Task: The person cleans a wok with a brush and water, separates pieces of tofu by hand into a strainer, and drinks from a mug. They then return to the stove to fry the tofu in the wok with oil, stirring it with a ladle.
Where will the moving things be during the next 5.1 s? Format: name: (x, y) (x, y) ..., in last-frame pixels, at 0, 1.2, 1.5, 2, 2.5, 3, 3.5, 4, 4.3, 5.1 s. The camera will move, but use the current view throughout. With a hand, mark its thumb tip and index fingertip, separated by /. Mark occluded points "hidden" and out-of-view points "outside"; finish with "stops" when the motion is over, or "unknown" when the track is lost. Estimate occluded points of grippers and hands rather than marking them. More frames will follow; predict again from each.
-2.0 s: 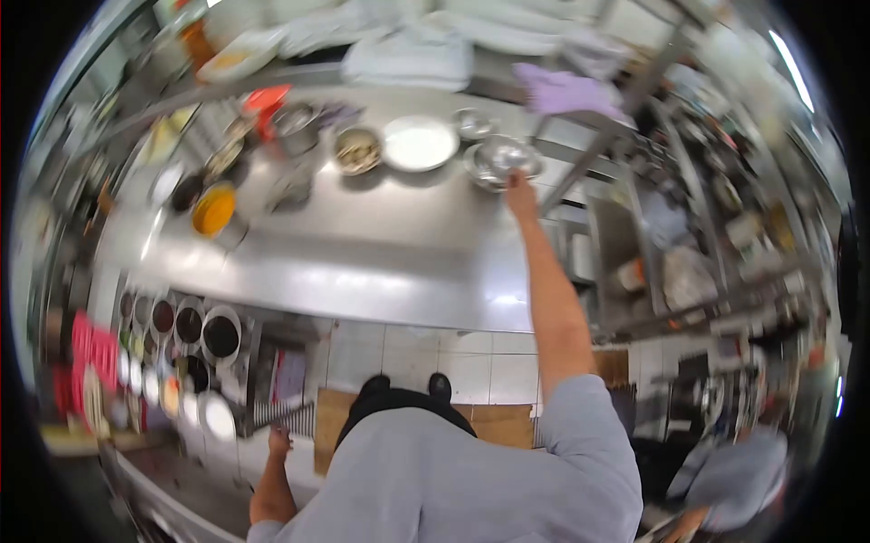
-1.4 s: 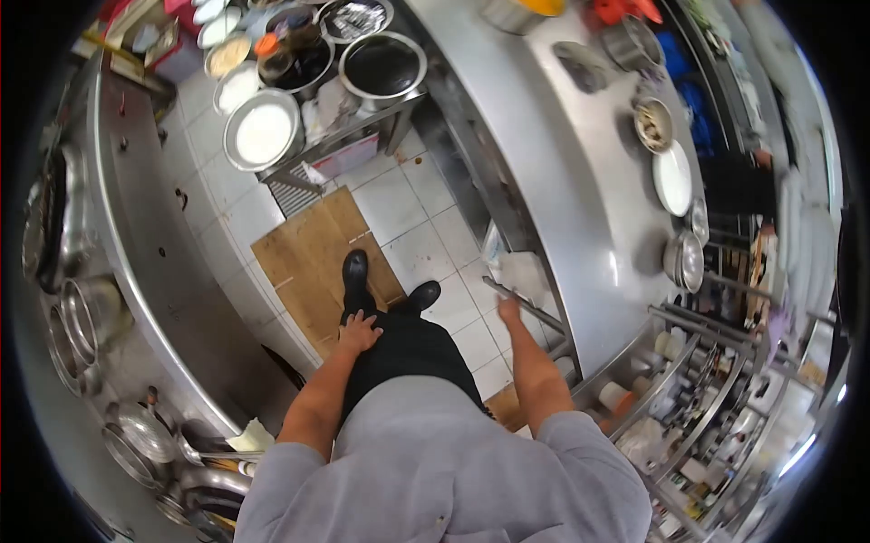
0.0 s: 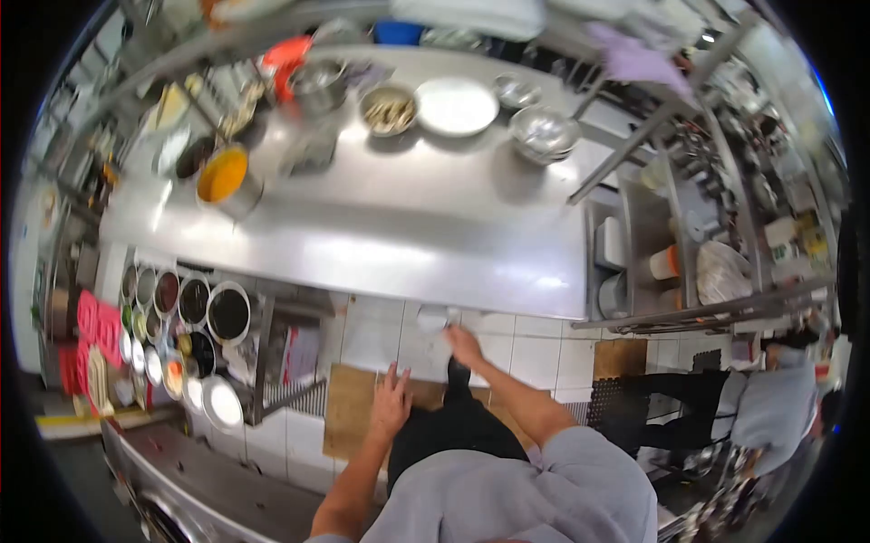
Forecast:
steel mug with black handle: (436, 323) (453, 384) (519, 432) (613, 480) (611, 480) (622, 477) (596, 483) (623, 506) (620, 505) (606, 517)
round mug lid, white and black: (435, 318) (378, 406) (303, 459) (375, 523) (342, 497) (355, 501) stops
left hand: (410, 396)/(407, 371) (390, 403)/(363, 370) (275, 460)/(284, 437) (350, 509)/(360, 508) (322, 495)/(335, 483) (336, 501)/(345, 492) (325, 504)/(335, 489) (324, 503)/(333, 488) (326, 505)/(334, 490) (326, 504)/(346, 494)
right hand: (445, 331)/(449, 335) (492, 389)/(502, 374) (578, 416)/(591, 389) (689, 459)/(696, 395) (688, 459)/(708, 395) (696, 457)/(715, 394) (675, 468)/(693, 409) (708, 475)/(723, 432) (715, 459)/(728, 439) (700, 474)/(720, 467)

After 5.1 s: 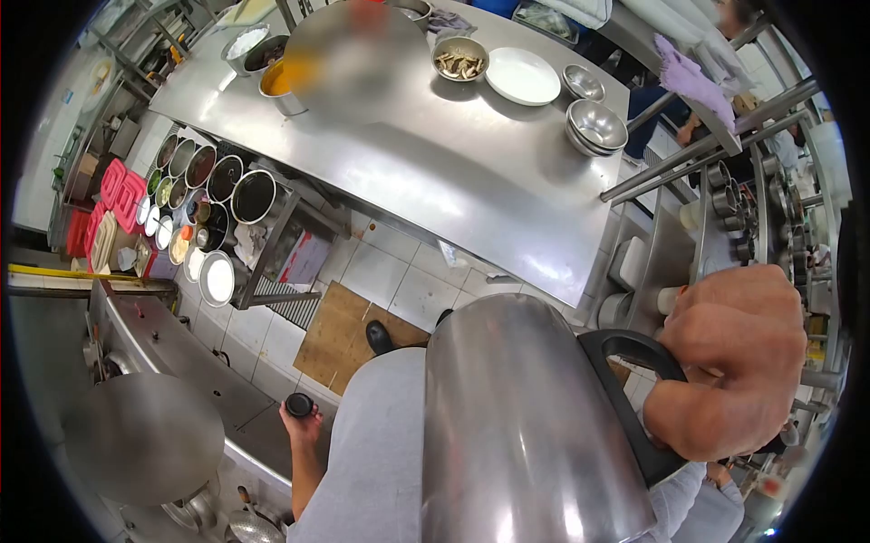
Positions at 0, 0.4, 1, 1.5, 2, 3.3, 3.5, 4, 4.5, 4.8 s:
steel mug with black handle: (530, 428) (527, 397) (430, 281) (387, 306) (380, 306) hidden hidden hidden hidden hidden
round mug lid, white and black: (299, 405) (300, 405) (285, 336) (365, 309) (358, 302) hidden hidden hidden hidden hidden
left hand: (277, 399)/(299, 396) (278, 401)/(298, 398) (259, 326)/(286, 310) (384, 325)/(380, 288) (370, 306)/(360, 284) (334, 407)/(327, 398) (341, 382)/(335, 376) (354, 306)/(352, 298) (371, 183)/(365, 165) (342, 204)/(342, 188)
right hand: (641, 429)/(665, 405) (622, 389)/(655, 373) (473, 286)/(494, 273) (401, 324)/(418, 322) (385, 316)/(389, 320) (491, 238)/(483, 241) (480, 250)/(474, 254) (463, 332)/(458, 328) (514, 199)/(511, 187) (519, 44)/(510, 17)

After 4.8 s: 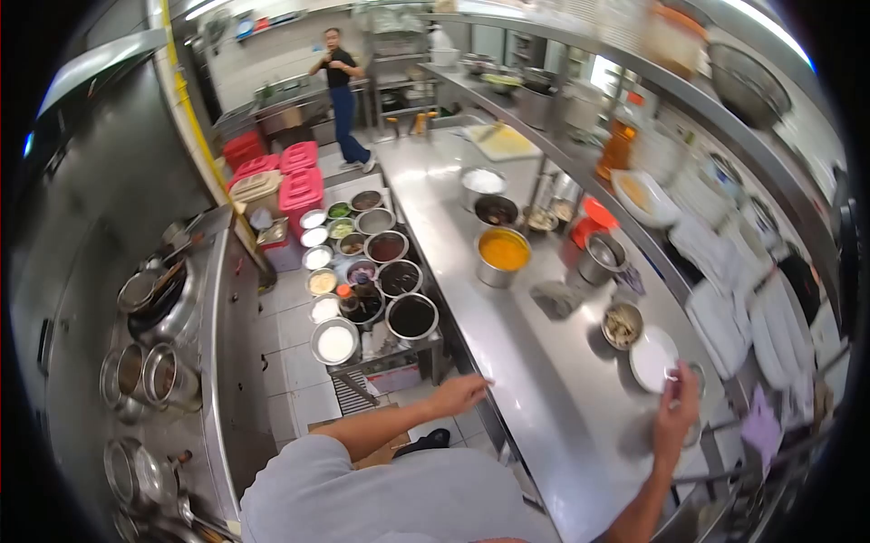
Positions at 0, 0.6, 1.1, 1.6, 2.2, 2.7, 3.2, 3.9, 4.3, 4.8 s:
left hand: (484, 394)/(491, 383) (321, 422)/(318, 421) (355, 496)/(352, 494) (356, 502)/(356, 504) (341, 473)/(339, 477) (343, 498)/(345, 500) (346, 494)/(349, 495) (360, 514)/(359, 512) (315, 503)/(319, 504) (300, 494)/(296, 487)
right hand: (671, 384)/(679, 362) (664, 247)/(663, 230) (654, 248)/(649, 235) (733, 255)/(737, 238) (671, 181)/(665, 174) (628, 171)/(628, 169) (625, 161)/(629, 151) (514, 413)/(512, 397) (506, 471)/(517, 469) (455, 465)/(464, 448)

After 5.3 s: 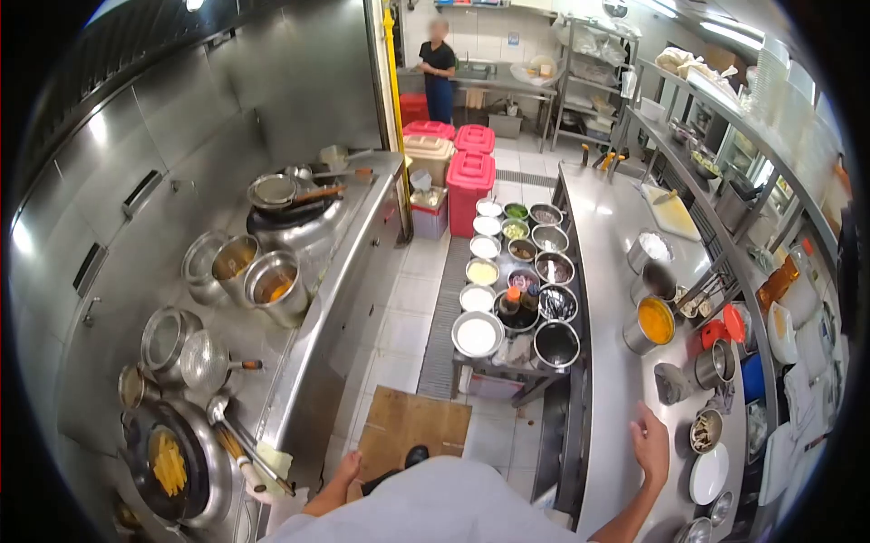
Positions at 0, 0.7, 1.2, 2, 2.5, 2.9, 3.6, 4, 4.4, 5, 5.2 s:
left hand: (360, 456)/(359, 456) (348, 470)/(347, 469) (385, 485)/(381, 482) (340, 412)/(342, 414) (346, 282)/(345, 272) (354, 173)/(344, 154) (397, 139)/(399, 137) (417, 124)/(419, 117) (437, 119)/(435, 114) (438, 108)/(437, 101) (428, 105)/(426, 97)
right hand: (634, 429)/(642, 408) (645, 435)/(653, 410) (599, 404)/(602, 386) (442, 361)/(443, 357) (432, 282)/(434, 276) (429, 206)/(430, 203) (444, 165)/(446, 165) (460, 146)/(462, 147) (476, 123)/(476, 124) (480, 126)/(480, 127) (482, 125)/(483, 126)

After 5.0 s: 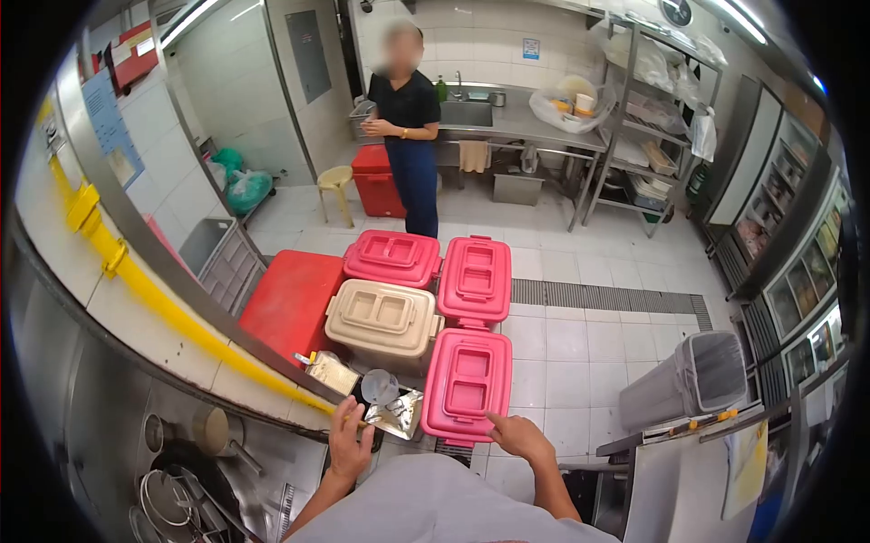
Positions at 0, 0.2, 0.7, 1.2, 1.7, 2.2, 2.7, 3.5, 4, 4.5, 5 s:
left hand: (370, 427)/(363, 406) (337, 428)/(325, 407) (337, 464)/(341, 450) (369, 503)/(388, 493) outside outside outside outside outside unknown
right hand: (490, 432)/(491, 415) (494, 441)/(498, 422) (446, 541)/(459, 526) unknown

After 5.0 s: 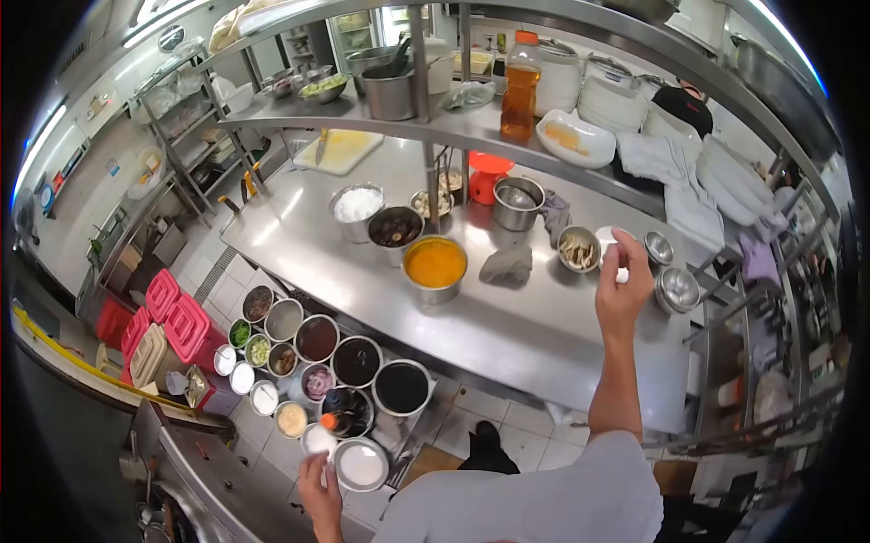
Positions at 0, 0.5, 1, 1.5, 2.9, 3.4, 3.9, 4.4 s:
pale yellow piece of food: (567, 138) (567, 138) (567, 138) (567, 138) (681, 183) (739, 225) (720, 211) (742, 210)
left hand: (331, 467)/(325, 455) (546, 154)/(557, 131) (555, 109)/(543, 110) (567, 127)/(559, 110) (669, 177)/(684, 162) (742, 221)/(754, 217) (711, 213)/(724, 202) (744, 211)/(749, 203)
right hand: (611, 249)/(612, 232) (557, 296)/(555, 282) (584, 341)/(587, 330) (585, 345)/(585, 335) (581, 350)/(579, 340) stops

